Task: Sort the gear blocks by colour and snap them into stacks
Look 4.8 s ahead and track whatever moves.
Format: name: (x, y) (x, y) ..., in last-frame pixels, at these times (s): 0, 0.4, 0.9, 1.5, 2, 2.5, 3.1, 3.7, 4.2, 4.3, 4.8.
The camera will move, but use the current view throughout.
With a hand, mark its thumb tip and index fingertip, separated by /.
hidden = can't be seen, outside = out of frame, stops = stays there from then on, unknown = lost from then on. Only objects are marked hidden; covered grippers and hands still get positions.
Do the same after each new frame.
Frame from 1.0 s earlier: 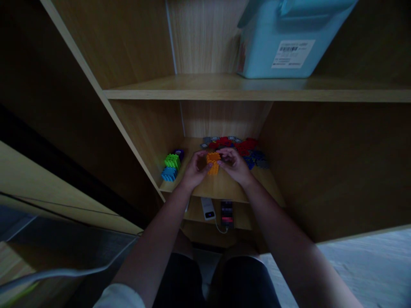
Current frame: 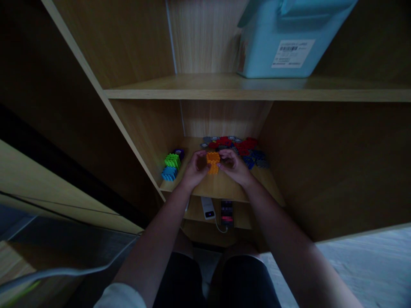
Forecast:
left hand: (212, 163)/(206, 153) (212, 163)/(206, 153) (212, 163)/(206, 153) (211, 164)/(205, 153) (209, 165)/(205, 153) (203, 167)/(206, 157) (206, 167)/(207, 158) (215, 173)/(209, 156) (206, 167)/(204, 157) stops
right hand: (217, 164)/(220, 154) (217, 163)/(220, 154) (217, 164)/(219, 154) (217, 166)/(220, 154) (218, 165)/(220, 154) (217, 172)/(221, 153) (219, 171)/(220, 154) (217, 173)/(220, 154) (217, 174)/(220, 154) (217, 174)/(219, 154) (219, 170)/(219, 157)

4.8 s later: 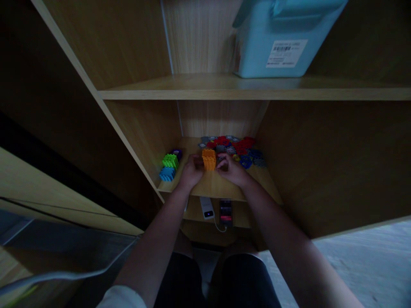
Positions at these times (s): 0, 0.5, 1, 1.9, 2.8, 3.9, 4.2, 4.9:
left hand: (201, 166)/(200, 157) (214, 175)/(207, 156) (209, 172)/(207, 157) (210, 166)/(206, 155) (212, 166)/(208, 156) (209, 165)/(207, 156) (210, 166)/(207, 158) (206, 170)/(204, 156)
right hand: (217, 170)/(217, 157) (218, 170)/(218, 155) (217, 171)/(217, 156) (213, 171)/(215, 156) (217, 160)/(218, 151) (216, 171)/(214, 159) stops

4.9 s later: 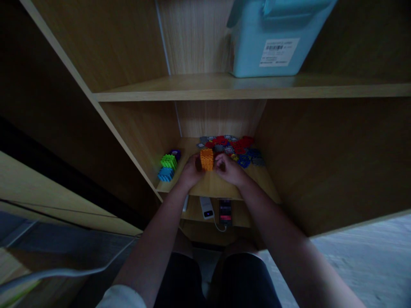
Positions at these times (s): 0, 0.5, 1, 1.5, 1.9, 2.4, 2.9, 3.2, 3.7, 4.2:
flat orange gear block: (206, 152) (207, 153) (207, 153) (208, 153) (212, 151) (226, 167) (225, 169) (222, 166) (211, 167) (210, 170)
right hand: (216, 168)/(215, 161) (212, 160)/(216, 149) (211, 160)/(216, 149) (212, 159)/(218, 149) (216, 157)/(219, 146) (230, 170)/(231, 166) (227, 175)/(229, 173) (225, 173)/(225, 171) (219, 169)/(217, 168) (213, 170)/(211, 168)

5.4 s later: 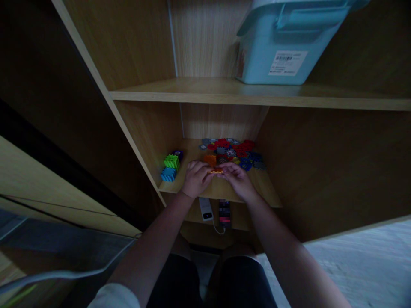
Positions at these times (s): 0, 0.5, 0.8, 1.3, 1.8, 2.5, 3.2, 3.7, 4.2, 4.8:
flat orange gear block: (216, 172) (215, 170) (216, 167) (212, 158) (210, 158) (210, 158) (229, 172) (216, 168) stops
left hand: (215, 173)/(213, 171) (212, 171)/(213, 170) (213, 172)/(213, 166) (210, 165)/(204, 153) (208, 164)/(204, 153) (209, 164)/(204, 153) (200, 165)/(200, 155) (212, 169)/(214, 162) (213, 172)/(215, 171) (214, 172)/(216, 169)
right hand: (224, 169)/(220, 168) (218, 173)/(217, 167) (221, 170)/(220, 165) (216, 161)/(218, 153) (214, 163)/(217, 154) (218, 161)/(220, 154) (229, 177)/(230, 170) (222, 175)/(222, 169) (226, 168)/(221, 165) (220, 173)/(219, 170)

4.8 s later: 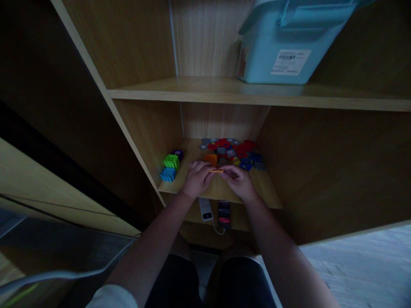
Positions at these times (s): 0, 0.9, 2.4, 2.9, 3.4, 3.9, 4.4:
flat orange gear block: (216, 171) (211, 155) (226, 174) (229, 173) (226, 176) (222, 177) (222, 176)
left hand: (214, 173)/(216, 170) (206, 162)/(201, 154) (205, 163)/(203, 154) (204, 164)/(203, 159) (218, 175)/(221, 168) (221, 178)/(220, 177) (221, 181)/(221, 179)
right hand: (221, 174)/(219, 170) (215, 160)/(216, 156) (227, 159)/(226, 156) (230, 179)/(232, 175) (230, 182)/(237, 177) (230, 179)/(228, 178) (226, 180)/(224, 173)

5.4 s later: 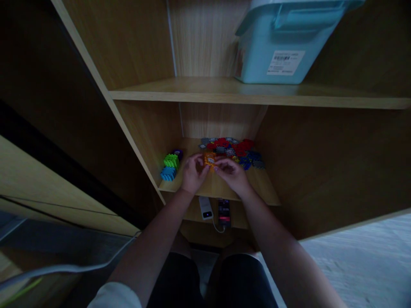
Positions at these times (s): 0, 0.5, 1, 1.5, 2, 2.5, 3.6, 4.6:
left hand: (208, 165)/(203, 156) (201, 160)/(201, 156) (204, 163)/(203, 155) (204, 163)/(203, 155) (202, 164)/(201, 155) (204, 165)/(203, 154) (201, 168)/(201, 158) (205, 169)/(203, 161)
right hand: (215, 168)/(216, 166) (214, 159)/(213, 157) (213, 161)/(214, 158) (213, 162)/(214, 157) (216, 163)/(218, 155) (214, 163)/(217, 155) (212, 172)/(215, 156) (212, 172)/(215, 157)

